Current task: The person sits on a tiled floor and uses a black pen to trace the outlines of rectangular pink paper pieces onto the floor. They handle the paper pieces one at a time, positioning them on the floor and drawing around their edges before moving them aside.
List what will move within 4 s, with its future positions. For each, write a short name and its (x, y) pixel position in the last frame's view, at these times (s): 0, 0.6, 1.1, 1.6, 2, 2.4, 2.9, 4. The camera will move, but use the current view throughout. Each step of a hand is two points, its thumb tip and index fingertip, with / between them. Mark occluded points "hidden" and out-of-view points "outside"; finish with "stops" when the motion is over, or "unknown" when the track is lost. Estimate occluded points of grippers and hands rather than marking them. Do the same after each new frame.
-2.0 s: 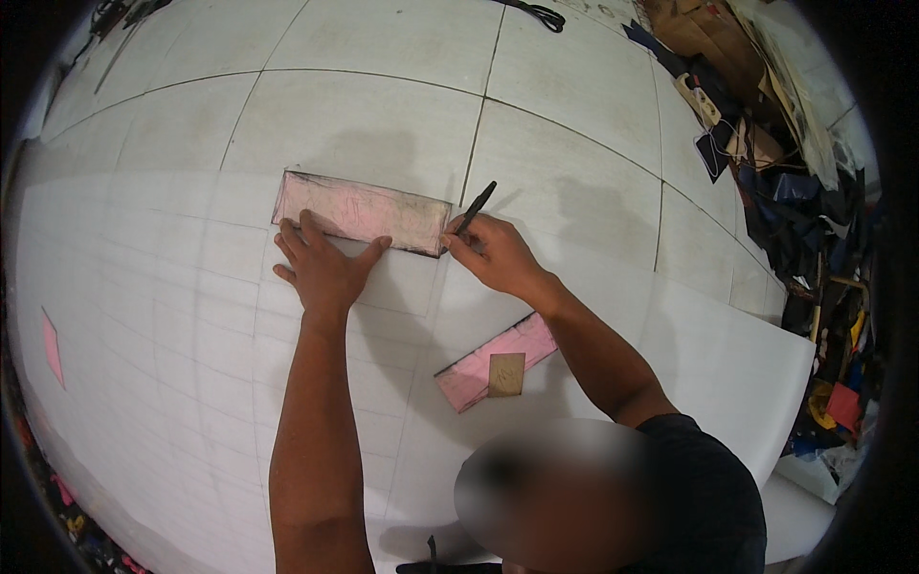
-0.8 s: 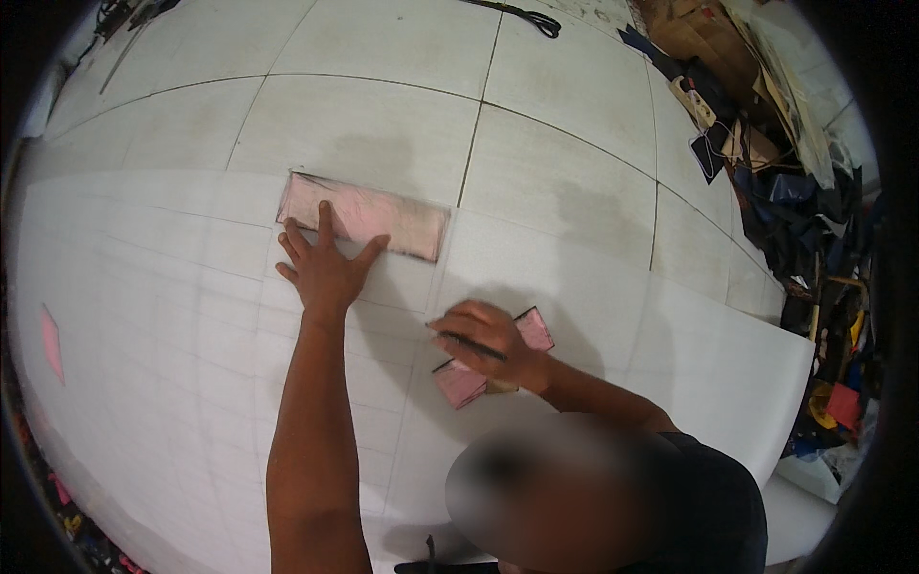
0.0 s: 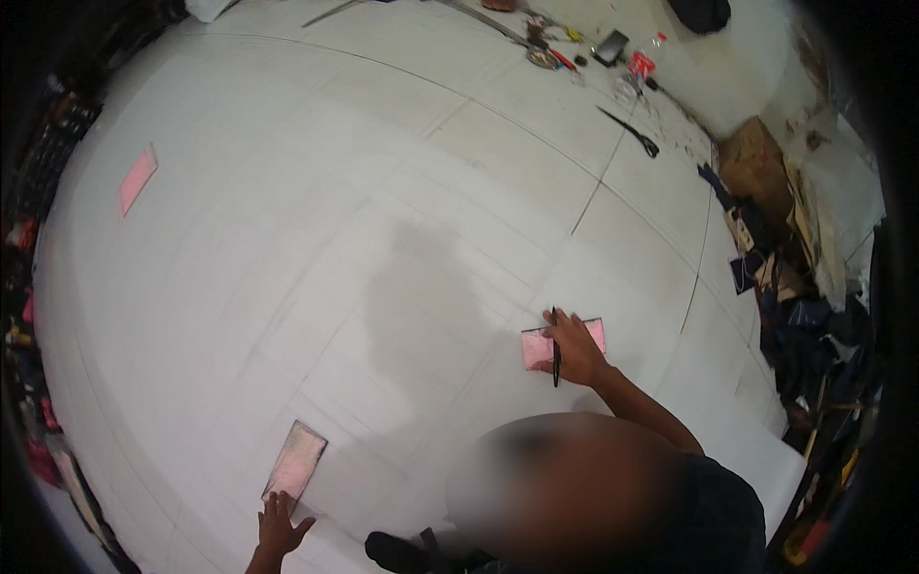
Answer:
black pen: (556, 349) (553, 330) (553, 301) (461, 318) (529, 376) (551, 345) (467, 328) (494, 294)
long worn pale pink paper template: (294, 466) (292, 459) (282, 469) (262, 461) (256, 451) stops
bright pink rectangular paper template: (563, 344) (536, 342) (535, 336) (438, 374) (440, 385) (440, 385) (453, 367) (470, 325)
small brown cardboard square: (544, 390) (544, 390) (544, 390) (544, 390) (521, 390) (534, 378) (349, 416) (349, 416)
left hand: (316, 523)/(280, 494) (310, 497)/(275, 487) (284, 495)/(288, 495) (268, 484)/(266, 474) (264, 486)/(249, 487) (304, 558)/(289, 563) outside (274, 554)/(263, 562)
right hand: (536, 363)/(547, 336) (539, 351)/(554, 325) (533, 302)/(542, 293) (433, 331)/(445, 321) (517, 401)/(532, 372) (533, 363)/(542, 347) (452, 355)/(464, 322) (484, 308)/(489, 293)

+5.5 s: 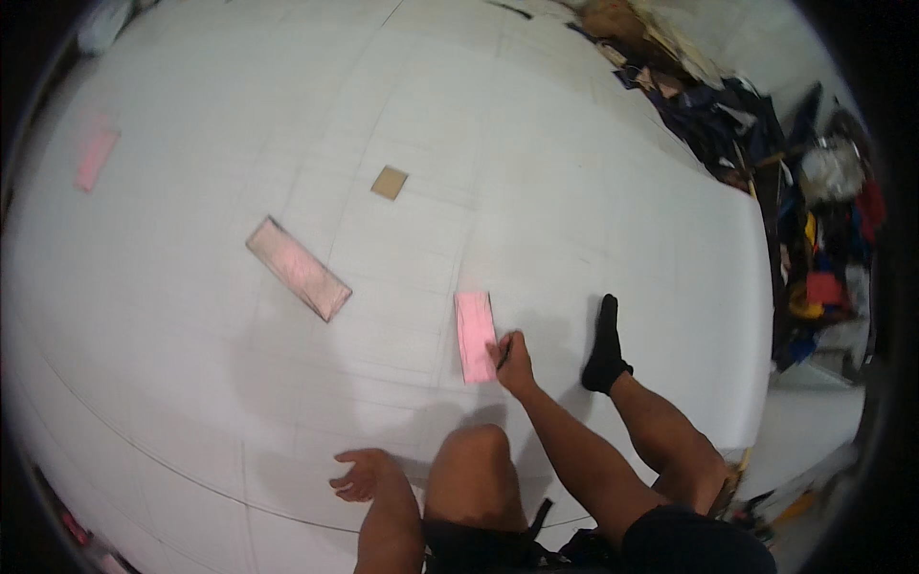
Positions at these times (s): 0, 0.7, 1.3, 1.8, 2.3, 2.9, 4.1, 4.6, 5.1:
black pen: (504, 354) (532, 414) (488, 427) (489, 446) (506, 451) (504, 464) (506, 466) (523, 465) (443, 442)
bright pink rectangular paper template: (477, 337) (499, 391) (461, 447) (452, 462) stops
left hand: (334, 455)/(329, 483) (308, 435)/(301, 462) (312, 482)/(294, 460) (397, 463)/(399, 448) (448, 473)/(458, 456) (443, 468)/(451, 456) (448, 469)/(454, 456) (455, 471)/(456, 454) (454, 471)/(456, 446)
right hand: (488, 344)/(504, 343) (519, 402)/(533, 404) (479, 423)/(492, 420) (476, 445)/(489, 439) (486, 452)/(504, 443) (490, 461)/(506, 451) (487, 462)/(510, 444) (509, 456)/(525, 444) (429, 447)/(425, 435)

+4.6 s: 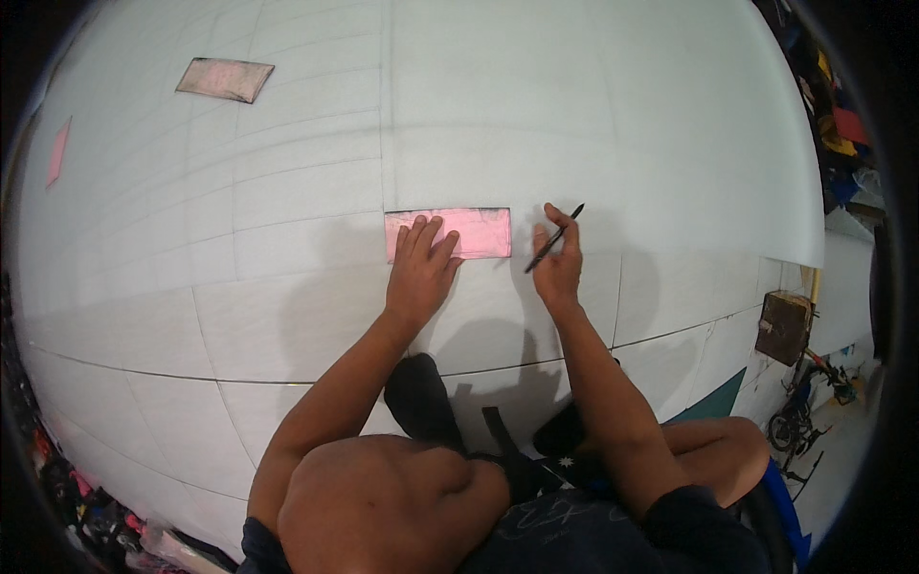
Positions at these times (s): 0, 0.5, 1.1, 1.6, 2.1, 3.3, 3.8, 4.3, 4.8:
black pen: (554, 238) (423, 205) (451, 208) (543, 214) (520, 249) (436, 208) (540, 213) (519, 291) (556, 249)
bright pink rectangular paper template: (448, 234) (448, 234) (448, 234) (448, 234) (448, 234) (448, 234) (448, 234) (448, 234) (445, 184)
left hand: (460, 260)/(454, 232) (460, 261)/(450, 219) (455, 260)/(450, 225) (451, 259)/(448, 226) (448, 258)/(456, 224) (450, 258)/(451, 222) (449, 259)/(455, 226) (446, 260)/(451, 225) (448, 201)/(446, 173)
right hand: (531, 227)/(548, 206) (402, 212)/(399, 204) (426, 213)/(424, 204) (519, 211)/(519, 210) (510, 239)/(511, 223) (414, 212)/(416, 203) (518, 210)/(516, 209) (512, 284)/(511, 265) (541, 232)/(547, 222)

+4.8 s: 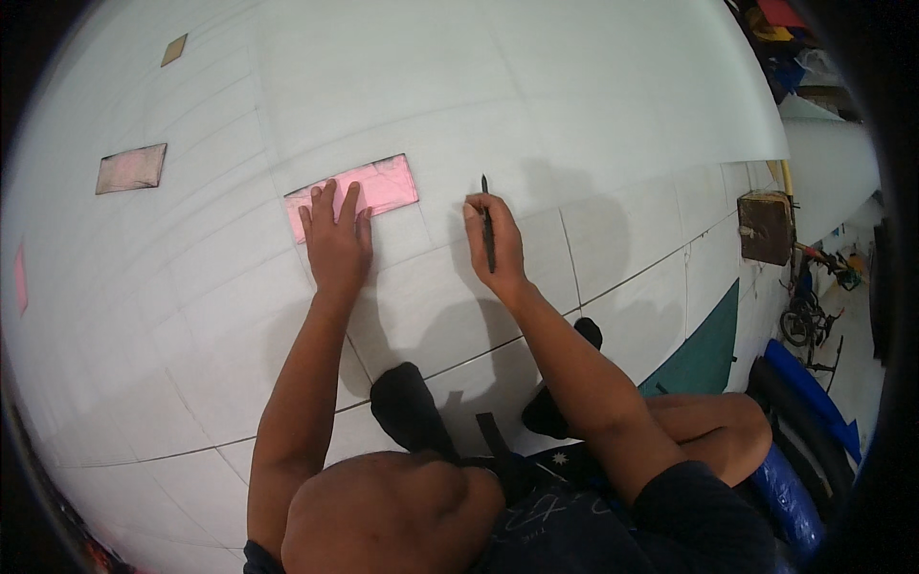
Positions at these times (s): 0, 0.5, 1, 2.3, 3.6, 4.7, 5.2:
black pen: (488, 225) (451, 187) (458, 187) (494, 162) (441, 142) (454, 170) (439, 201)
right hand: (467, 212)/(471, 200) (419, 189)/(437, 164) (425, 190)/(440, 164) (475, 141)/(474, 128) (408, 152)/(412, 151) (427, 175)/(425, 164) (423, 199)/(420, 187)

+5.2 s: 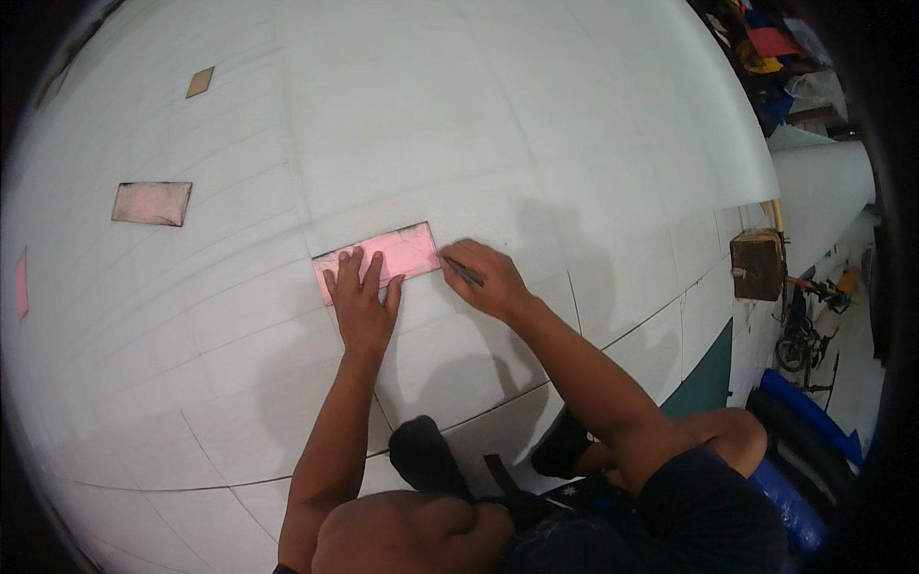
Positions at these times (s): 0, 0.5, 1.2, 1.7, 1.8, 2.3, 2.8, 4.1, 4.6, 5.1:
black pen: (461, 268) (493, 270) (451, 209) (461, 208) (460, 207) (459, 208) (459, 209) (346, 189) (446, 164) (447, 173)
bright pink rectangular paper template: (376, 261) (366, 217) stops
left hand: (397, 278)/(379, 254) (384, 233)/(365, 210) (382, 232)/(364, 207) (390, 228)/(368, 207) (390, 229)/(368, 207) (387, 232)/(367, 208) (388, 232)/(367, 209) (392, 233)/(370, 206) (387, 233)/(366, 211) (383, 235)/(363, 210)
right hand: (447, 266)/(444, 254) (478, 254)/(478, 243) (420, 215)/(445, 192) (429, 215)/(453, 190) (429, 215)/(453, 190) (428, 213)/(452, 190) (429, 214)/(452, 192) (325, 201)/(328, 196) (420, 173)/(422, 174) (424, 179)/(423, 174)

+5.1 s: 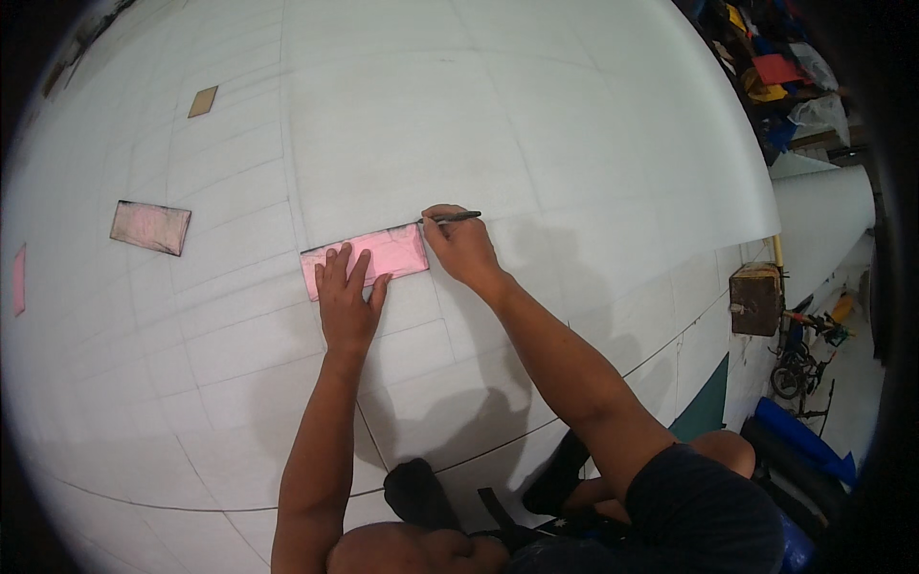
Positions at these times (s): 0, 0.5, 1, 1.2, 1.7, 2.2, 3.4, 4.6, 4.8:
black pen: (449, 217) (460, 256) (333, 223) (334, 232) (449, 210) (439, 240) (549, 203) (428, 204) (427, 201)
bright pink rectangular paper template: (365, 260) (365, 260) (365, 260) (365, 260) (365, 260) (365, 260) (359, 270) (354, 223) (352, 220)
left hand: (383, 277)/(364, 251) (384, 275)/(365, 252) (385, 284)/(367, 254) (387, 281)/(369, 250) (388, 276)/(367, 250) (386, 274)/(366, 251) (362, 326)/(354, 270) (383, 240)/(344, 220) (383, 241)/(343, 221)
right hand: (426, 223)/(425, 217) (429, 264)/(430, 255) (313, 240)/(318, 237) (317, 244)/(322, 241) (424, 216)/(426, 213) (428, 238)/(426, 228) (520, 197)/(507, 185) (405, 223)/(402, 187) (402, 220)/(401, 185)

